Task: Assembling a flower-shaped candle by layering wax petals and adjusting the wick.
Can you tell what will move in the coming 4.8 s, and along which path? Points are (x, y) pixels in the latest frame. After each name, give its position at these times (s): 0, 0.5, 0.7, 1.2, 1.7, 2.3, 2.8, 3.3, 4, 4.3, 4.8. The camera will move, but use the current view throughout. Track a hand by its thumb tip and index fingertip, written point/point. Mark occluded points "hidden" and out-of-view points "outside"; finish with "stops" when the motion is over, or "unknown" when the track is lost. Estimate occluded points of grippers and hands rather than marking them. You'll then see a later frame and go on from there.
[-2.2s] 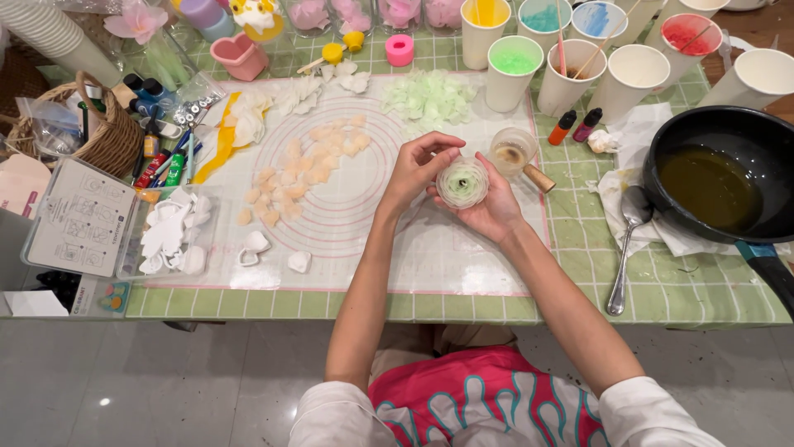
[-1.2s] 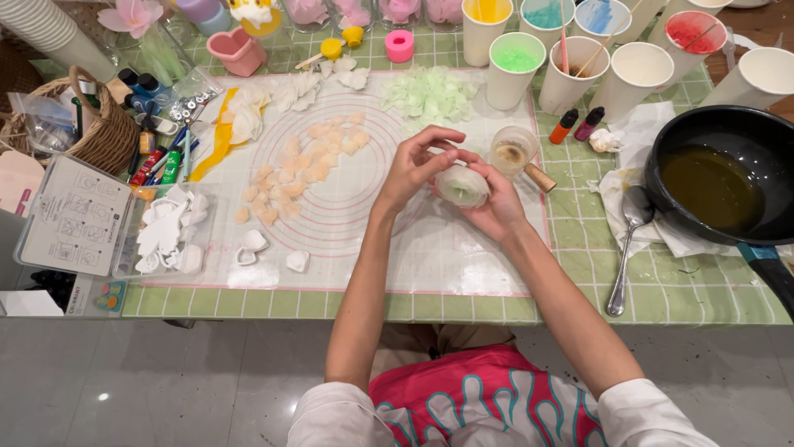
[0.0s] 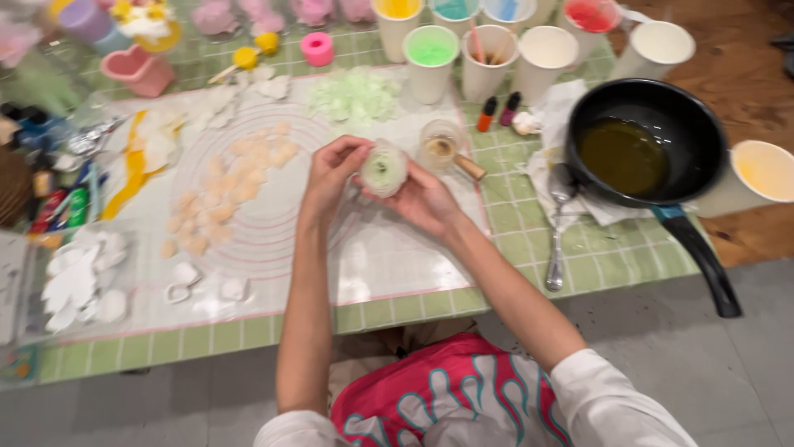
green and white wax flower candle: (383, 169) (378, 169) (381, 167) (387, 173) (400, 182) (395, 184) (398, 189) (396, 185) (397, 202) (399, 200) (391, 195)
left hand: (365, 151)/(370, 147) (360, 148)/(367, 146) (364, 147)/(371, 144) (369, 154)/(374, 151) (371, 160)/(379, 158) (376, 163)/(378, 163) (374, 162)/(380, 163) (374, 162)/(382, 158) (369, 178)/(376, 165) (361, 164)/(368, 156) (193, 81)/(199, 83)
right hand: (404, 156)/(373, 150) (401, 154)/(373, 144) (404, 152)/(377, 143) (409, 163)/(377, 155) (413, 160)/(380, 159) (410, 160)/(379, 162) (411, 159)/(382, 160) (410, 161)/(381, 159) (404, 181)/(381, 158) (405, 171)/(376, 156) (400, 168)/(367, 169)

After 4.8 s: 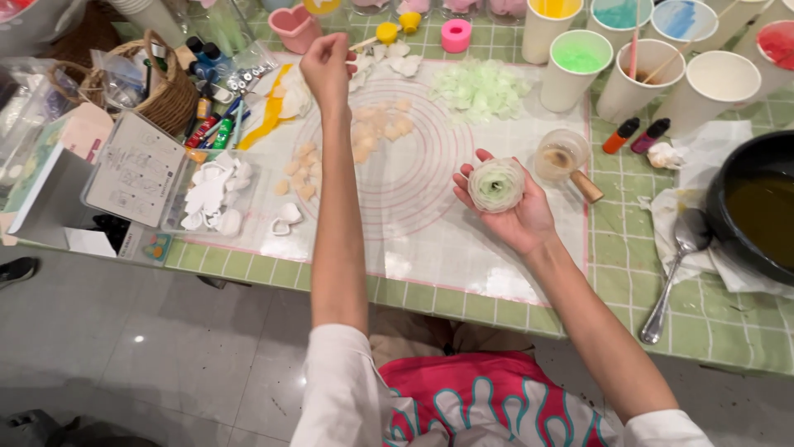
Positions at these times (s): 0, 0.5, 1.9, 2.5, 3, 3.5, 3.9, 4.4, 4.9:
thin white wax petal: hidden hidden hidden hidden (340, 66) (337, 52) (331, 48) (507, 106) (569, 142)
left hand: (342, 34)/(346, 37) (388, 51)/(394, 45) (315, 37)/(323, 30) (333, 65)/(328, 61) (343, 53)/(335, 53) (336, 63)/(334, 41) (339, 53)/(327, 38) (519, 97)/(519, 89) (558, 128)/(562, 131)
right hand: (515, 160)/(479, 153) (520, 158)/(486, 151) (514, 161)/(484, 152) (521, 155)/(491, 147) (523, 153)/(494, 145) (521, 156)/(491, 149) (517, 157)/(487, 150) (509, 161)/(479, 150) (510, 161)/(481, 152)

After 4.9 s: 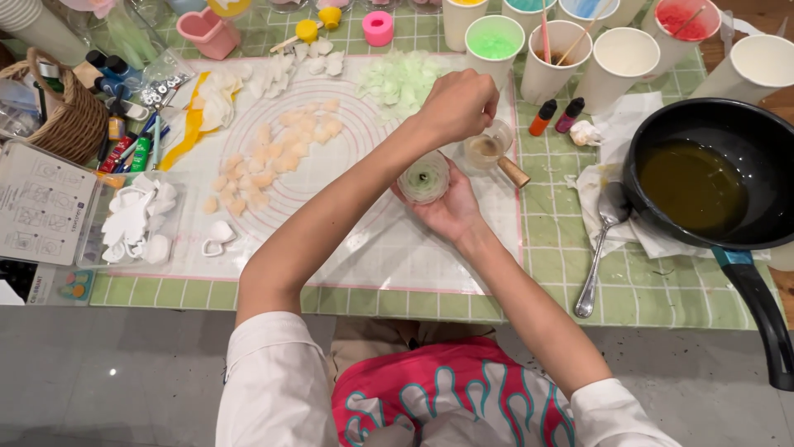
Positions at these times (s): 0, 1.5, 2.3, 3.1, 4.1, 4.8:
thin white wax petal: (493, 129) (459, 114) (418, 146) (422, 158) (426, 166) (426, 167)
left hand: (481, 117)/(485, 119) (468, 108)/(468, 102) (403, 134)/(406, 135) (405, 148)/(407, 150) (413, 160)/(416, 158) (414, 160)/(418, 158)

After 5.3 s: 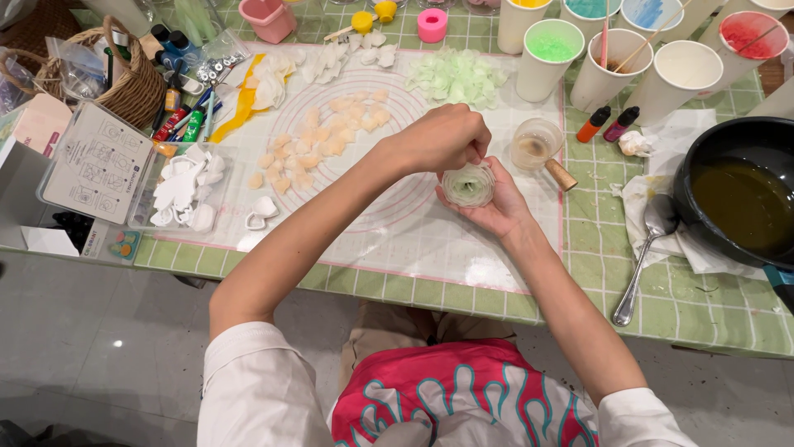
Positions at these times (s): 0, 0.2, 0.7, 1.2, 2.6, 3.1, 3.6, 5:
green and white wax flower candle: (468, 185) (468, 185) (468, 184) (469, 183) (479, 168) (489, 167) (487, 166) (479, 172)
left hand: (465, 157)/(471, 157) (467, 156)/(473, 157) (462, 155)/(470, 156) (467, 154)/(470, 155) (470, 140)/(474, 145) (468, 138)/(476, 147) (470, 138)/(479, 144) (475, 160)/(478, 147)
right hand: (480, 153)/(456, 153) (480, 153)/(456, 151) (483, 154)/(459, 151) (486, 155)/(458, 152) (489, 151)/(467, 141) (495, 148)/(472, 141) (499, 148)/(480, 136) (498, 150)/(478, 126)

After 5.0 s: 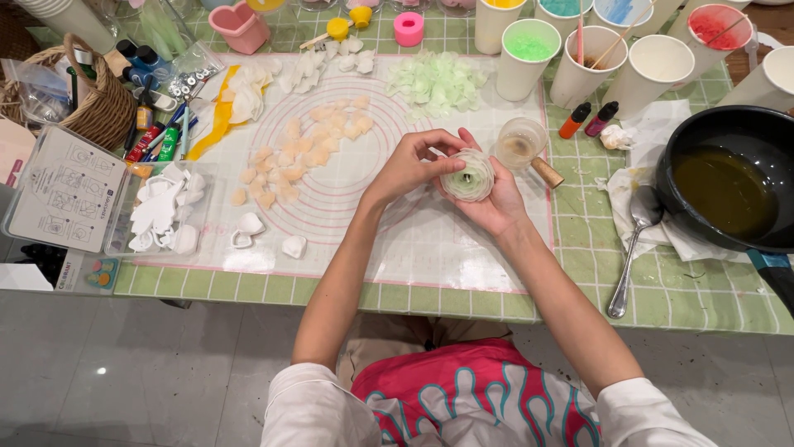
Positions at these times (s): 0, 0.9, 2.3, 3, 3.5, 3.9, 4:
left hand: (462, 165)/(464, 152) (466, 170)/(471, 158) (459, 163)/(462, 151) (457, 146)/(468, 148) (453, 157)/(462, 147) stops
right hand: (483, 153)/(462, 130) (478, 156)/(462, 133) (487, 145)/(451, 145) (492, 143)/(456, 143) (481, 145)/(444, 147) stops

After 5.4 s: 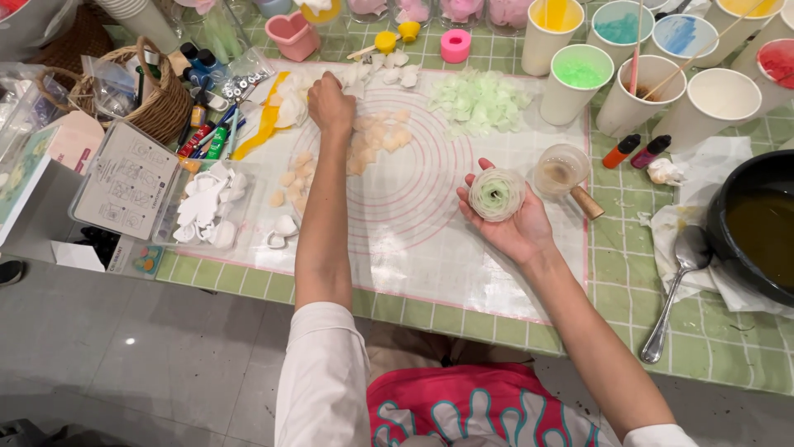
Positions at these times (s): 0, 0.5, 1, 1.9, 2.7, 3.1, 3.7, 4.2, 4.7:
thin white wax petal: hidden (351, 66) (550, 113) hidden (507, 117) (506, 149) (507, 164) (507, 169) (507, 175)
left hand: (346, 97)/(336, 87) (346, 67)/(345, 60) (554, 96)/(576, 93) (560, 153)/(589, 130) (531, 106)/(540, 96) (503, 138)/(523, 129) (493, 154)/(528, 145) (487, 160)/(529, 153) (490, 164)/(529, 157)

